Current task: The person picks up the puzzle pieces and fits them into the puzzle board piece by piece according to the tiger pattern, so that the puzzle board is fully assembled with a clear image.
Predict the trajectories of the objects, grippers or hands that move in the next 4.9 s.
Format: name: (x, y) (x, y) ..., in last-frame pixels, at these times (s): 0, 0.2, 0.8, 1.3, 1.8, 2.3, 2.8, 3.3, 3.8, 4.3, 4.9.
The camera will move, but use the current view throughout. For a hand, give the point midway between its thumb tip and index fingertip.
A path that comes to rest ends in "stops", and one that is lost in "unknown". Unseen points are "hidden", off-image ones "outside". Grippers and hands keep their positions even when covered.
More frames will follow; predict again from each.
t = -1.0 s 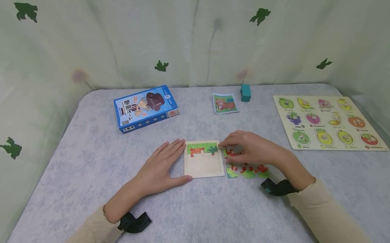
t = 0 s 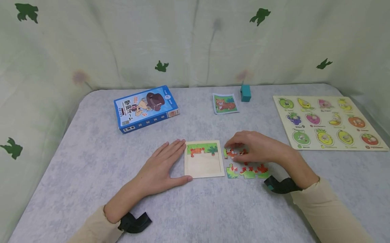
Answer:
jigsaw piece with tiger cheek and green edge: (231, 153) (231, 154) (231, 154) (231, 154) (227, 154) (220, 151) (213, 151) (208, 154) (202, 155) (196, 157) (194, 159)
right hand: (224, 155) (224, 156) (223, 156) (222, 155) (219, 155) (213, 153) (206, 153) (200, 154) (195, 156) (191, 158) (188, 159)

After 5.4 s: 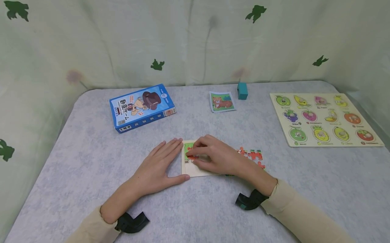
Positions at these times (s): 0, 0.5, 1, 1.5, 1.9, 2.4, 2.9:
right hand: (185, 159) (185, 159) (185, 159) (186, 157) (193, 155) (202, 152) (211, 148)

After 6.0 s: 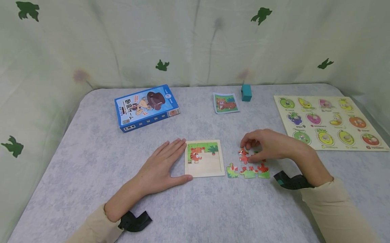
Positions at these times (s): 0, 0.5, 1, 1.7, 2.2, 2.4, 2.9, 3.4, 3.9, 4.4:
orange jigsaw piece with tiger eye and chest: (244, 156) (244, 156) (243, 155) (238, 150) (231, 149) (228, 149) (220, 150) (215, 153) (210, 155) (206, 156)
right hand: (239, 156) (239, 157) (238, 156) (234, 149) (227, 148) (223, 148) (216, 150) (210, 152) (205, 154) (201, 155)

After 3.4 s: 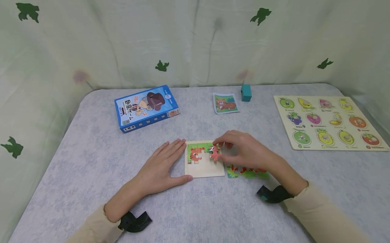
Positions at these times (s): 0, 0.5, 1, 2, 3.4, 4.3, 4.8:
orange jigsaw piece with tiger eye and chest: (215, 153) (210, 155) (206, 157) stops
right hand: (210, 152) (205, 154) (201, 156) (199, 159) (199, 160) (204, 158) (214, 157)

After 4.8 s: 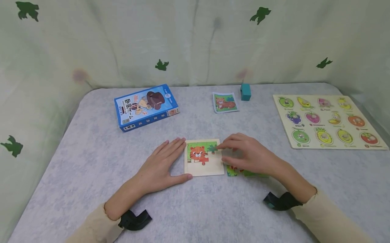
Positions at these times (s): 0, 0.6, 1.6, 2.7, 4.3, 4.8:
right hand: (214, 156) (226, 150) (239, 148) (250, 152) (253, 157) (253, 158)

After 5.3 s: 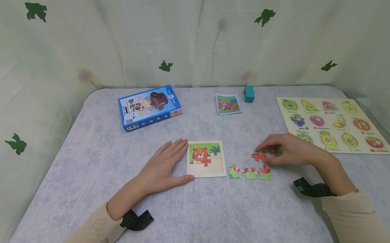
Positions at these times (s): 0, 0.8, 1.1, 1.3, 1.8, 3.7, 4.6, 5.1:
orange jigsaw piece with striped tiger back: (259, 156) (250, 149) (247, 149) (245, 149) (240, 149) (217, 156) stops
right hand: (254, 158) (247, 151) (244, 150) (241, 151) (235, 151) (213, 159) (211, 162) (211, 162)

